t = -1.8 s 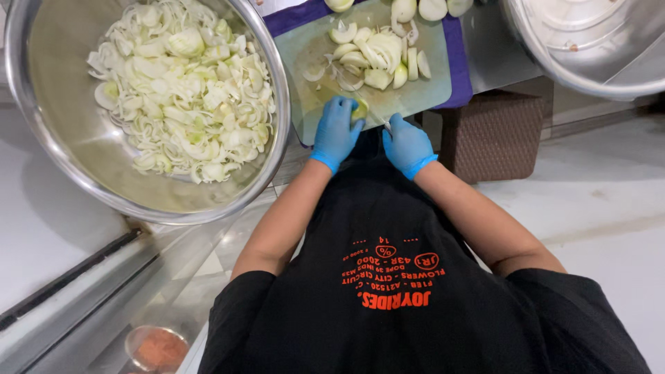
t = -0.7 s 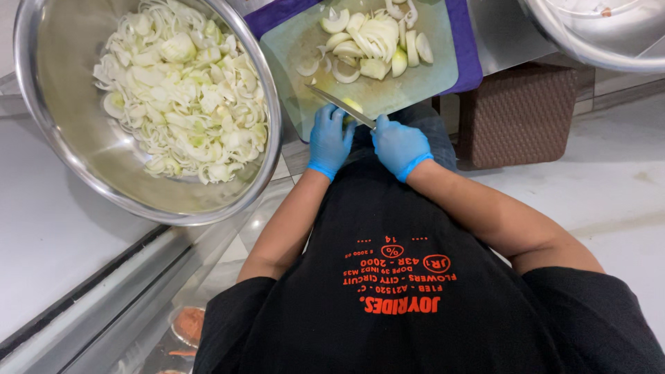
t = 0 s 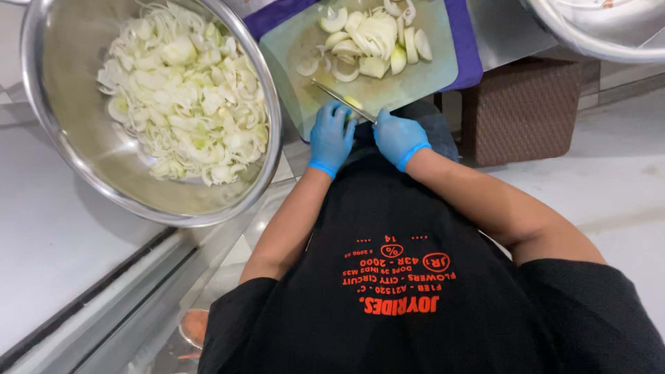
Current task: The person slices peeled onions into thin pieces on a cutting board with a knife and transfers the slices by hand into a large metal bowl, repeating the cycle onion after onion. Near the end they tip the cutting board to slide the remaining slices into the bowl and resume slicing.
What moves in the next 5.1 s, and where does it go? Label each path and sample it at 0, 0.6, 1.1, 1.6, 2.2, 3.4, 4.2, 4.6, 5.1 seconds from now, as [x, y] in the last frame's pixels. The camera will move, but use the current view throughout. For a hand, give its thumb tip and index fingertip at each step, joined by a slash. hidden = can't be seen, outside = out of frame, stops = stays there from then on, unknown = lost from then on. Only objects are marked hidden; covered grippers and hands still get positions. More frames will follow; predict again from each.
kitchen knife: [353, 107] [351, 109] [352, 111] [343, 115] [349, 112] [339, 115] [340, 114] [344, 108] [366, 77]
greenish peeled onion half: [349, 109] [351, 109] [353, 108] [350, 110] [347, 109] [345, 114] [336, 117] [340, 111] [364, 88]
left hand: [354, 122]/[347, 110] [351, 122]/[343, 118] [352, 123]/[345, 119] [351, 124]/[343, 118] [351, 122]/[343, 121] [346, 123]/[340, 111] [344, 120]/[338, 113] [345, 118]/[338, 113] [349, 105]/[343, 100]
right hand: [375, 128]/[385, 125] [373, 126]/[381, 124] [372, 128]/[383, 123] [372, 129]/[379, 126] [372, 131]/[379, 127] [363, 134]/[373, 129] [364, 132]/[375, 128] [368, 127]/[377, 125] [375, 105]/[386, 105]

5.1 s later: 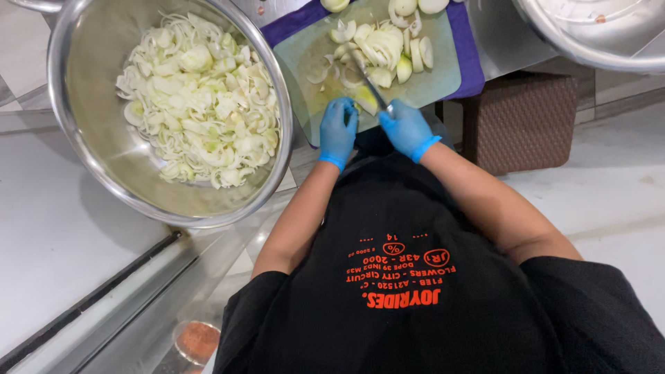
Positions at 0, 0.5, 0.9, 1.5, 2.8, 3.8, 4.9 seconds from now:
kitchen knife: [372, 86] [397, 78] [386, 141] [394, 142] [371, 104] [364, 111] [352, 115]
small peeled onion half: [404, 5] [404, 5] outside outside [357, 115] [352, 112] [349, 112]
left hand: [355, 112]/[350, 107] [349, 45]/[343, 47] outside outside [358, 119]/[346, 105] [360, 120]/[353, 113] [355, 121]/[349, 115]
right hand: [381, 113]/[391, 113] [408, 102]/[417, 104] [395, 150]/[406, 143] [403, 153]/[414, 148] [390, 129]/[401, 124] [384, 131]/[396, 127] [372, 137]/[384, 133]

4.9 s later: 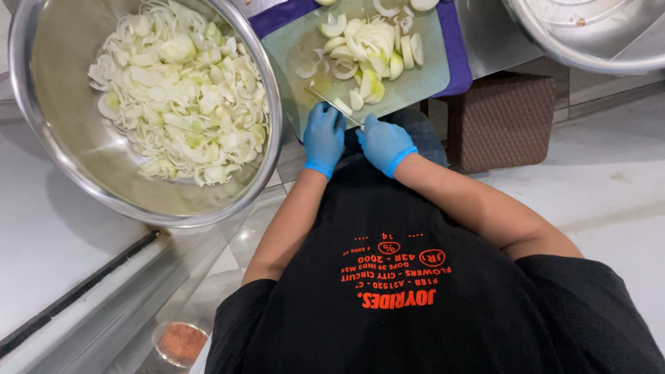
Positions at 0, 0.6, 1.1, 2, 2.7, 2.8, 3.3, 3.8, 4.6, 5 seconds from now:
kitchen knife: [341, 112] [339, 112] [338, 115] [346, 116] [332, 112] [334, 112] [334, 112] [339, 112] [409, 89] [384, 93]
small peeled onion half: [339, 109] [339, 110] [338, 111] [338, 109] [336, 110] [337, 110] [337, 110] [337, 111] [355, 101] [358, 93]
left hand: [344, 119]/[339, 112] [346, 119]/[340, 113] [343, 119]/[339, 114] [341, 122]/[337, 119] [342, 123]/[335, 119] [341, 123]/[335, 118] [339, 122]/[334, 116] [337, 121]/[332, 118] [359, 114]/[351, 89] [357, 102]/[358, 84]
right hand: [361, 135]/[373, 131] [362, 134]/[374, 130] [361, 133]/[370, 130] [362, 141]/[373, 140] [356, 136]/[367, 131] [356, 136]/[367, 132] [358, 133]/[368, 130] [360, 135]/[372, 134] [412, 124]/[416, 129] [391, 126]/[396, 133]

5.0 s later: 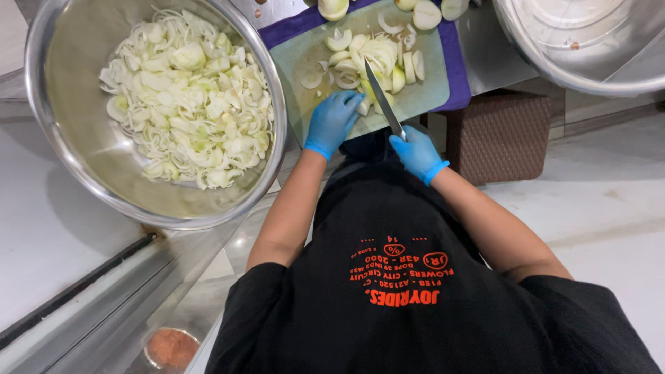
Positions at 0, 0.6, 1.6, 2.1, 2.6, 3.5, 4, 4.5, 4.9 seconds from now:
kitchen knife: [386, 106] [373, 87] [368, 157] [387, 145] [370, 153] [361, 117] [354, 111] [363, 113] [358, 109]
small peeled onion half: [361, 106] [353, 97] hidden hidden [347, 84] stops
pale peeled onion half: [406, 2] [406, 2] outside outside outside [335, 118] [344, 119] stops
left hand: [359, 114]/[361, 97] [349, 96]/[349, 86] outside outside outside [342, 127]/[328, 112] [353, 129]/[347, 115] stops
right hand: [391, 138]/[396, 145] [374, 124]/[382, 130] [378, 167]/[384, 161] [393, 157]/[401, 154] [380, 163]/[389, 158] [381, 133]/[389, 132] stops

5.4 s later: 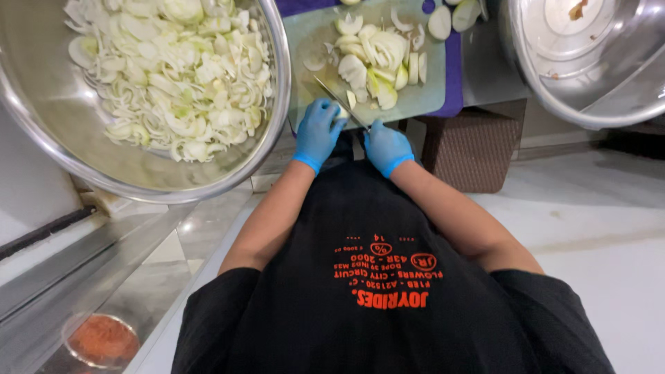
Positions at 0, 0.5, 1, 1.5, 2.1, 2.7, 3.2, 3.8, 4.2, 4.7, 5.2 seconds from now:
kitchen knife: [347, 108] [344, 112] [339, 112] [339, 106] [336, 111] [336, 115] [329, 117] [340, 111] [337, 113] [344, 103] [344, 105]
left hand: [344, 121]/[337, 110] [342, 122]/[333, 117] [340, 122]/[331, 118] [338, 121]/[329, 117] [339, 122]/[332, 117] [335, 124]/[330, 120] [333, 127]/[332, 116] [334, 115]/[329, 113] [323, 122]/[321, 117] [295, 128]/[296, 121] [340, 122]/[333, 105]
right hand: [365, 134]/[376, 133] [360, 135]/[370, 134] [361, 134]/[368, 133] [353, 133]/[364, 133] [355, 134]/[363, 133] [354, 136]/[362, 134] [348, 141]/[359, 138] [351, 139]/[359, 141] [358, 134]/[368, 133] stops

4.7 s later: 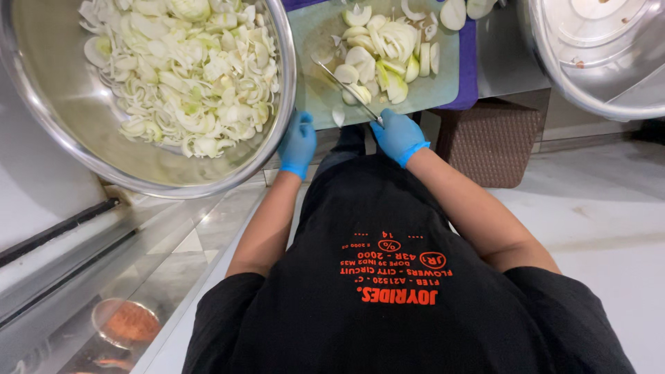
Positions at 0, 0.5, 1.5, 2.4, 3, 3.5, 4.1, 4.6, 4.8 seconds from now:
kitchen knife: [355, 96] [356, 97] [349, 103] [362, 99] [359, 111] [360, 115] [358, 117] [352, 115] [350, 117]
left hand: [307, 122]/[307, 114] [351, 115]/[344, 98] [351, 108]/[340, 110] [343, 101]/[331, 102] [332, 107]/[334, 97] [327, 111]/[317, 93] [336, 101]/[332, 97] [335, 105]/[332, 107] [336, 108]/[332, 108]
right hand: [373, 124]/[385, 123] [373, 125]/[383, 125] [369, 132]/[381, 132] [378, 121]/[389, 118] [373, 138]/[383, 137] [374, 142]/[385, 140] [371, 144]/[381, 140] stops

